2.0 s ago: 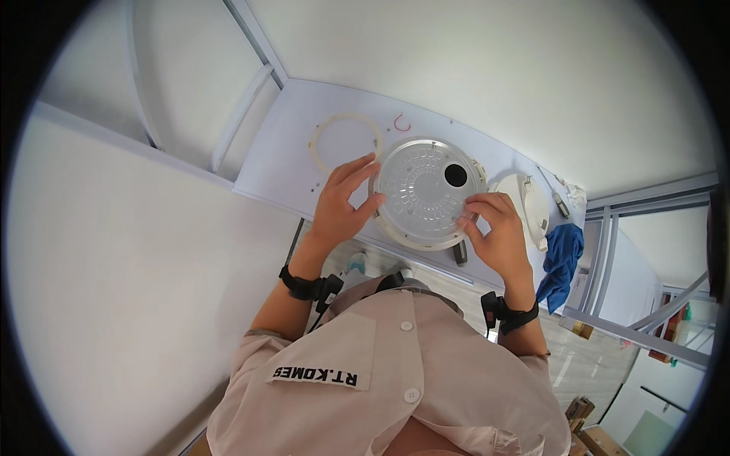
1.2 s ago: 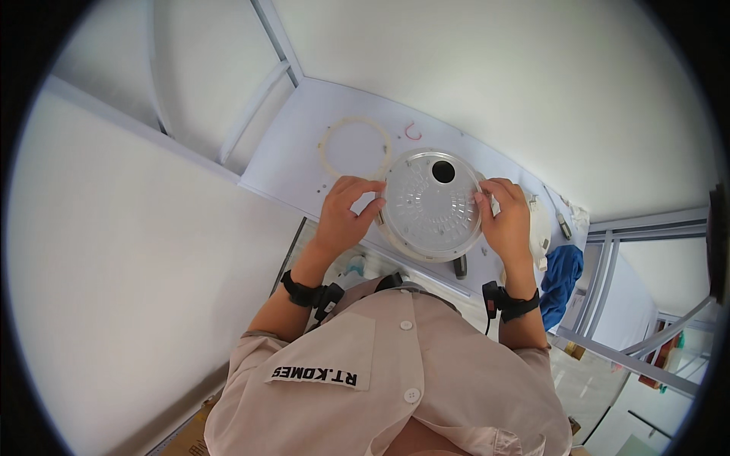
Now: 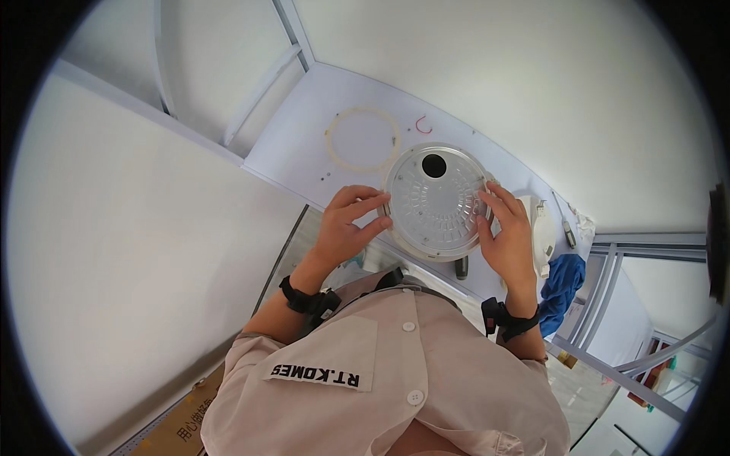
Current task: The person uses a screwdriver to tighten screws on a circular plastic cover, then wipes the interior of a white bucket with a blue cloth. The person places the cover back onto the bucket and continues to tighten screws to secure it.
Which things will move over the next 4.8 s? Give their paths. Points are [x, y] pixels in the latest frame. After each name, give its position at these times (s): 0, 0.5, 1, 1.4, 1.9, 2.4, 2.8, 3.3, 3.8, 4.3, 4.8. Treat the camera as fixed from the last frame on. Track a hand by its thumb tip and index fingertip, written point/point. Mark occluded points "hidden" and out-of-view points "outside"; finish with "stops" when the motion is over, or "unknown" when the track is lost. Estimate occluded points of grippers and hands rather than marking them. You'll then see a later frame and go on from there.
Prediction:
large gray-handled screwdriver: [461, 264] [461, 264] [461, 264] [461, 264] [461, 264] [461, 264] [458, 249] [464, 248] [539, 248] [560, 276] [555, 270]
left hand: [388, 223]/[386, 197] [389, 222]/[387, 196] [391, 232]/[387, 197] [385, 222]/[384, 192] [375, 191]/[380, 164] [430, 210]/[438, 197] [439, 221]/[442, 215] [451, 227]/[452, 223] [456, 235]/[459, 231] [454, 238]/[453, 232] [454, 235]/[458, 228]
right hand: [483, 220]/[481, 193] [480, 220]/[479, 197] [478, 221]/[481, 200] [471, 228]/[479, 203] [458, 225]/[475, 203] [481, 239]/[499, 222] [449, 263]/[466, 243] [456, 259]/[470, 238] [529, 268]/[551, 259] [572, 310]/[594, 277] [563, 305]/[585, 264]

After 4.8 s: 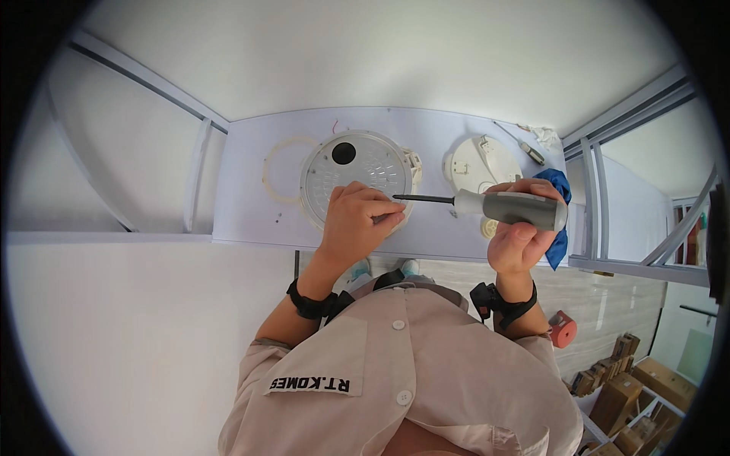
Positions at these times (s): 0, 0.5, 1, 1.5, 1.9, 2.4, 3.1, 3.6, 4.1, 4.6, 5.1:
large gray-handled screwdriver: [488, 205] [486, 206] [466, 207] [449, 189] [437, 189] [477, 170] [467, 176] [470, 180] [473, 180] [481, 184] [481, 179]
left hand: [398, 216]/[399, 208] [395, 217]/[396, 210] [398, 219]/[395, 210] [396, 219]/[396, 210] [395, 218]/[397, 211] [401, 214]/[398, 195] [400, 210]/[392, 205] [402, 214]/[395, 206] [398, 209]/[394, 202] [392, 205]/[389, 193] [388, 202]/[384, 191]
right hand: [519, 236]/[532, 179] [508, 230]/[524, 180] [478, 226]/[498, 180] [443, 201]/[465, 142] [437, 194]/[456, 139] [493, 172]/[524, 131] [503, 177]/[525, 138] [507, 185]/[527, 141] [509, 186]/[530, 146] [520, 194]/[542, 154] [519, 192]/[539, 153]

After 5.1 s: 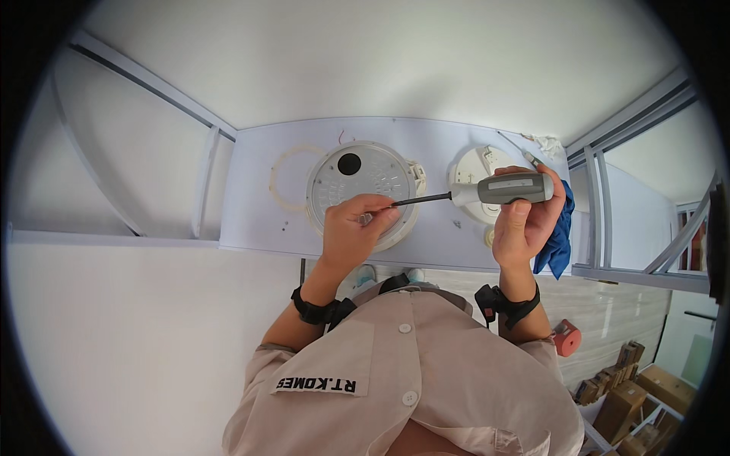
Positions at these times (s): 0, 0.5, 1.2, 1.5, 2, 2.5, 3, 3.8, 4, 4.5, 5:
large gray-handled screwdriver: [481, 192] [477, 185] [481, 195] [468, 205] [449, 204] [445, 201] [441, 206] [428, 200] [430, 201] [427, 211] [426, 215]
left hand: [392, 212]/[388, 202] [386, 211]/[381, 201] [396, 220]/[394, 206] [403, 226]/[403, 205] [404, 230]/[405, 211] [402, 229]/[402, 212] [399, 233]/[402, 218] stops
right hand: [520, 204]/[540, 164] [520, 191]/[531, 156] [519, 203]/[533, 150] [492, 220]/[512, 156] [464, 217]/[479, 154] [444, 214]/[470, 157] [428, 215]/[450, 161] [413, 226]/[424, 161] [427, 222]/[434, 162] [436, 231]/[434, 169] [426, 241]/[437, 176]

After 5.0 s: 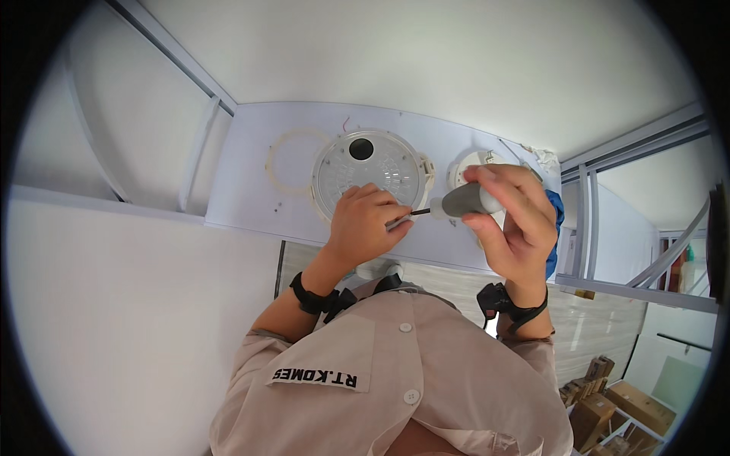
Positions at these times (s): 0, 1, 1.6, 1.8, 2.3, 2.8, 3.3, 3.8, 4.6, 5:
large gray-handled screwdriver: [453, 203] [456, 203] [459, 199] [454, 200] [448, 210] [440, 210] [444, 212] [447, 208] [440, 211] [456, 203]
right hand: [448, 229]/[469, 167] [459, 220]/[471, 182] [444, 199]/[481, 160] [458, 204]/[488, 159] [462, 207]/[501, 159] [443, 212]/[474, 160] [434, 218]/[465, 174] [435, 215]/[473, 168] [435, 213]/[462, 176] [448, 203]/[515, 163]

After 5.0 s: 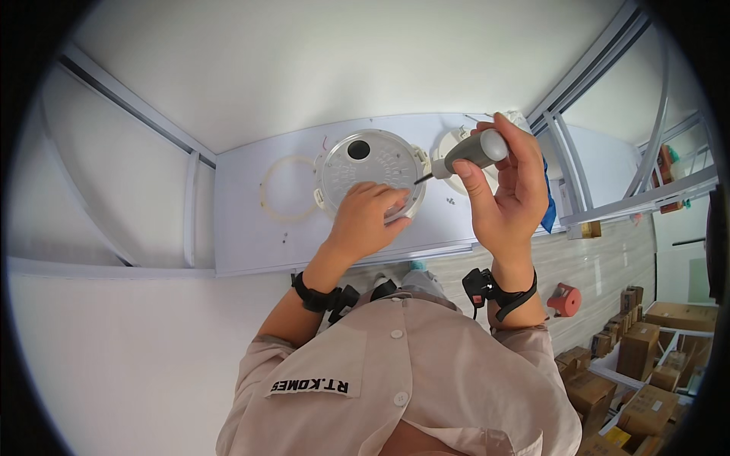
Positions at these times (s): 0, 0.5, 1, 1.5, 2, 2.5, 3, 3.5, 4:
large gray-handled screwdriver: [456, 161] [446, 174] [430, 183] [447, 170] [473, 174] [474, 177] [461, 179] [459, 183] [457, 184]
left hand: [404, 220]/[406, 198] [357, 209]/[359, 201] [361, 202]/[358, 198] [365, 206]/[362, 196] [378, 181]/[378, 178] [383, 189]/[380, 187] [371, 201]/[372, 191] [374, 207]/[367, 200] [377, 209]/[373, 201]
right hand: [450, 164]/[490, 112] [453, 181]/[486, 145] [442, 187]/[471, 153] [467, 168]/[495, 144] [493, 174]/[522, 156] [499, 178]/[527, 160] [491, 179]/[518, 152] [491, 184]/[516, 156] [485, 187]/[510, 154]

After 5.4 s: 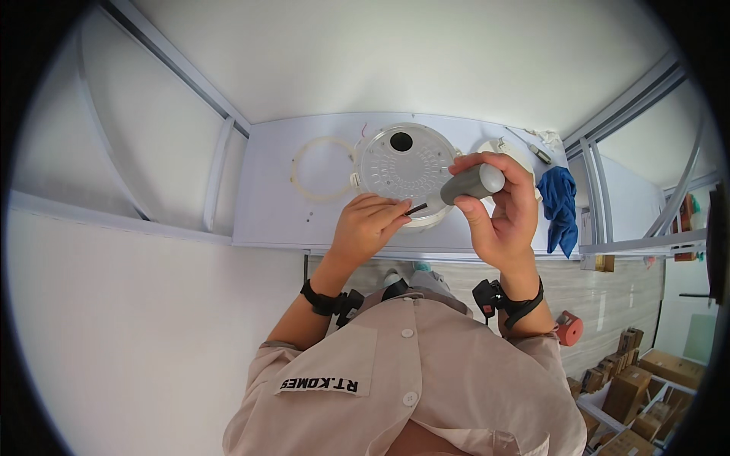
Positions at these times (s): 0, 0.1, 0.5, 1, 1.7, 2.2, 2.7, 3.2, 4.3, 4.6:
large gray-handled screwdriver: [453, 192] [452, 192] [443, 192] [439, 194] [437, 190] [439, 193] [433, 196] [431, 202] [437, 196] [431, 202]
right hand: [450, 203]/[477, 153] [448, 203]/[475, 154] [433, 203]/[452, 152] [415, 213]/[439, 157] [430, 202]/[438, 152] [423, 210]/[438, 161] [412, 214]/[429, 158] [422, 226]/[430, 176] [426, 207]/[432, 166] [421, 220]/[427, 172]

